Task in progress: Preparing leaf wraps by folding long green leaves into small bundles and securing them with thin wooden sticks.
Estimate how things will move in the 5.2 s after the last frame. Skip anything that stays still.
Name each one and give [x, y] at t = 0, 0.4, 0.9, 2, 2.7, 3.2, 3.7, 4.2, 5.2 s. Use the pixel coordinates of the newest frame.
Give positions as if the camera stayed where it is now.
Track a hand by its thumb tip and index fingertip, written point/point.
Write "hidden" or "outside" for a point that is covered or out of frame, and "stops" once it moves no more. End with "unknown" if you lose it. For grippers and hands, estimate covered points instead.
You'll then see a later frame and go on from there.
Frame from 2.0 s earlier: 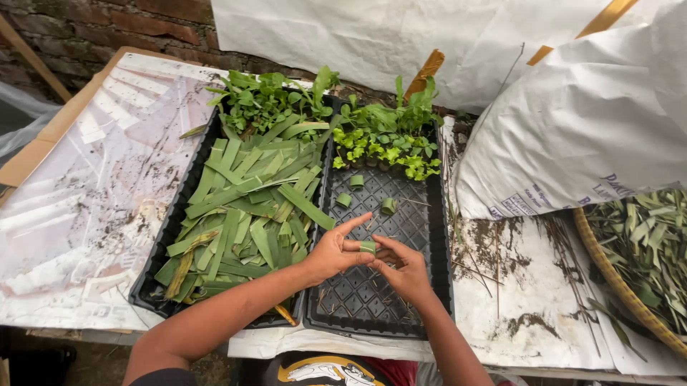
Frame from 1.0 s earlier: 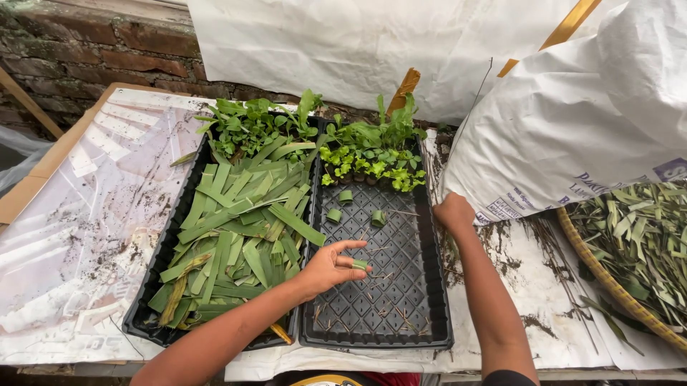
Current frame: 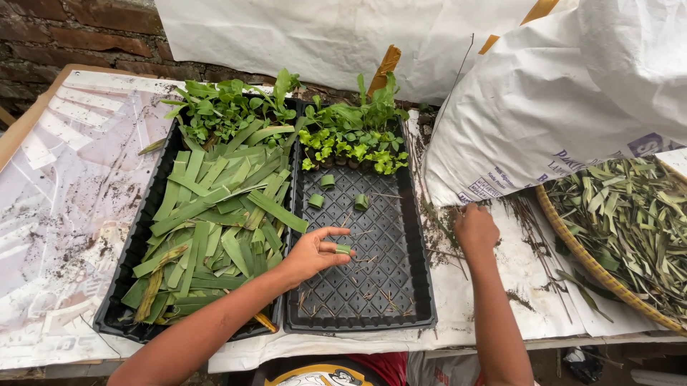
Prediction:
rolled green leaf ring: [342, 249] [342, 249] [340, 248] [339, 246] [337, 247] [337, 247] [344, 224] [343, 213] [345, 220]
long thin wooden stick: [438, 118] [438, 118] [437, 169] [424, 200] [453, 188] [488, 243] [564, 166] [471, 204] [450, 200]
left hand: [349, 261]/[350, 231] [348, 261]/[349, 234] [346, 258]/[347, 233] [346, 258]/[347, 234] [345, 258]/[346, 234] [345, 255]/[344, 236] [353, 229]/[353, 214] [349, 217]/[348, 201] [349, 208]/[345, 201]
right hand: [458, 219]/[462, 214] [413, 208]/[418, 206] [435, 222]/[437, 223] [434, 235]/[437, 245] [480, 223]/[490, 204] [553, 302]/[542, 287] [533, 261]/[520, 256] [399, 208]/[385, 217] [359, 220]/[366, 219]

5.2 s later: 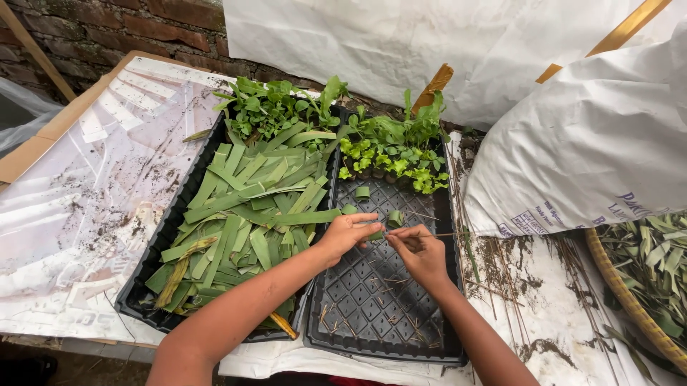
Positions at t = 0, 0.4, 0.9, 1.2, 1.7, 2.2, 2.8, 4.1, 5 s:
long thin wooden stick: [505, 229] [513, 252] [519, 251] [527, 257] [506, 218] [518, 232] [513, 239] [514, 236] [516, 242]
left hand: [382, 224]/[377, 216] [379, 222]/[376, 212] [379, 228]/[375, 203] [379, 230]/[376, 198] [376, 231]/[369, 197] [376, 228]/[356, 204] [377, 228]/[364, 208] [379, 231]/[375, 207] [380, 233]/[377, 209]

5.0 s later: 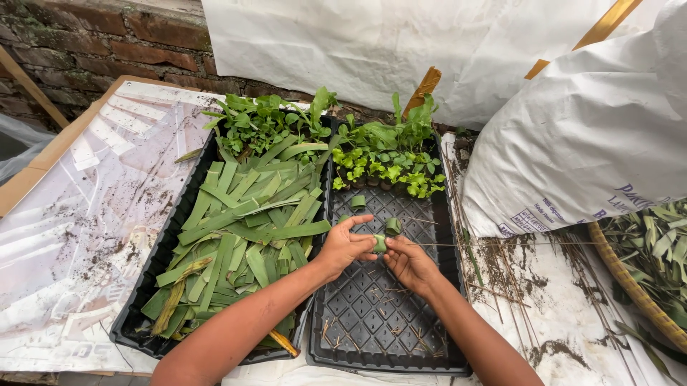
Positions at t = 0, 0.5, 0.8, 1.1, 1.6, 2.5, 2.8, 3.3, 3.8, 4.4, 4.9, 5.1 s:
long thin wooden stick: [515, 243] [514, 243] [517, 249] [515, 258] [511, 241] [513, 255] [512, 259] [514, 246] [519, 255] [515, 260] stops

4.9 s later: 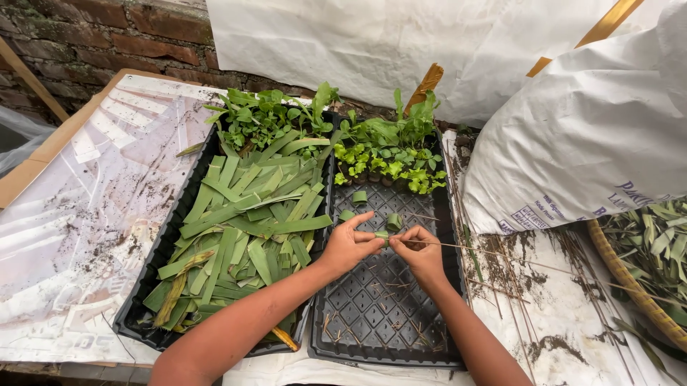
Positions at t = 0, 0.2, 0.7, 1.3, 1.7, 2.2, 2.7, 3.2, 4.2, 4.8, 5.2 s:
rolled green leaf ring: [382, 236] [381, 237] [378, 237] [379, 234] [379, 235] [380, 239] [380, 242] [384, 245] [374, 243] [393, 247] [410, 251]
long thin wooden stick: [515, 261] [513, 259] [481, 323] [502, 297] [516, 236] [515, 230] [515, 224] [518, 193] [552, 199] [516, 188] [362, 119]
left hand: [383, 242]/[371, 212] [383, 243]/[375, 214] [381, 244]/[377, 218] [380, 240]/[376, 214] [379, 239]/[376, 213] [380, 241]/[379, 217] [380, 243]/[381, 223] [382, 246]/[382, 225] [369, 244]/[381, 221] [380, 231]/[403, 212] [407, 229]/[414, 216]
right hand: [390, 241]/[402, 241] [389, 241]/[401, 244] [384, 243]/[392, 249] [387, 238]/[393, 239] [402, 233]/[405, 228] [402, 236]/[406, 222] [402, 236]/[404, 220] [402, 234]/[409, 244] [484, 306]/[485, 313] [490, 319]/[476, 320] [398, 252]/[418, 257]

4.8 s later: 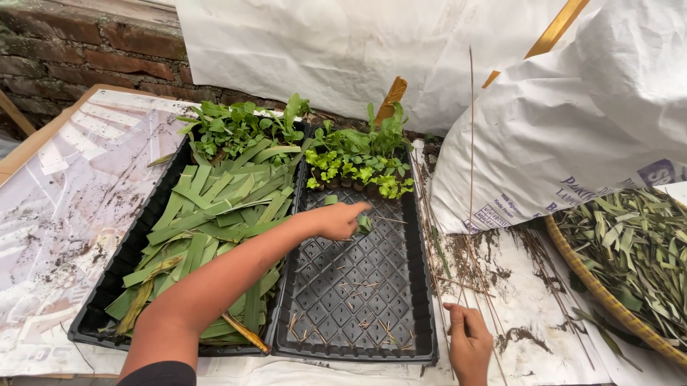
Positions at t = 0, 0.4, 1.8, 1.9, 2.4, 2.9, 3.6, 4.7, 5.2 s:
rolled green leaf ring: [361, 244] [376, 246] hidden hidden hidden hidden hidden hidden hidden
long thin wooden stick: [471, 182] [323, 121] [357, 107] [355, 109] [352, 114] [355, 113] [348, 112] [318, 160] [358, 160]
long green leaf strip: hidden hidden hidden hidden hidden hidden hidden [325, 249] [343, 246]
left hand: [346, 228]/[369, 209] [369, 222]/[378, 212] [242, 207]/[231, 183] [231, 203]/[226, 186] [227, 204]/[212, 161] [270, 219]/[260, 190] [269, 181]/[272, 178] [303, 228]/[307, 207] [319, 266]/[333, 233]
right hand: [455, 308]/[444, 311] [365, 248]/[384, 252] [380, 234]/[381, 247] [380, 234]/[380, 247] [380, 233]/[378, 245] [383, 234]/[378, 243] [380, 233]/[377, 245] [355, 259]/[377, 248] [367, 234]/[388, 230]

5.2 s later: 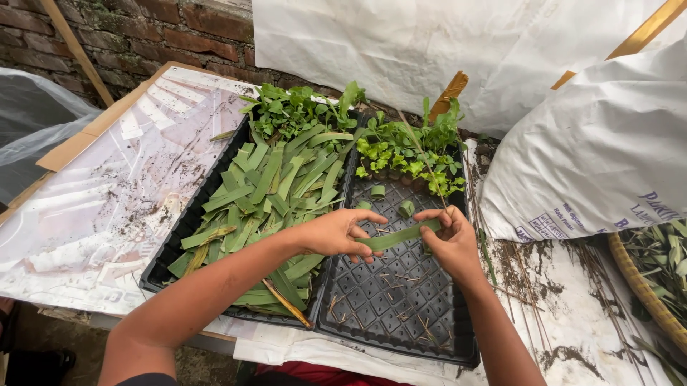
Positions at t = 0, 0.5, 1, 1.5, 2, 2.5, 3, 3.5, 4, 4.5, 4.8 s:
long thin wooden stick: [421, 153] hidden hidden hidden [391, 145] [390, 112] [376, 122] [402, 146] [413, 123] [396, 121] [410, 131]
long green leaf strip: [395, 238] [368, 184] [392, 179] [369, 167] [397, 229] [406, 235] [397, 228] [401, 235] [400, 241] [398, 244] [402, 251]
left hand: [371, 254]/[386, 224] [347, 206]/[351, 178] [363, 217]/[357, 180] [356, 211]/[339, 174] [391, 242]/[380, 197] [404, 235]/[400, 197] [398, 223]/[394, 184] [396, 234]/[406, 204] [391, 246]/[407, 220] [393, 248]/[410, 222] [400, 262]/[424, 256]
right hand: [420, 230]/[443, 228] [371, 233]/[392, 231] [380, 233]/[384, 234] [383, 201]/[393, 201] [383, 237]/[411, 235] [390, 237]/[398, 241] [391, 237]/[404, 240] [399, 253]/[414, 256] [426, 236]/[429, 246] [410, 265]/[445, 261] [415, 252]/[446, 251]

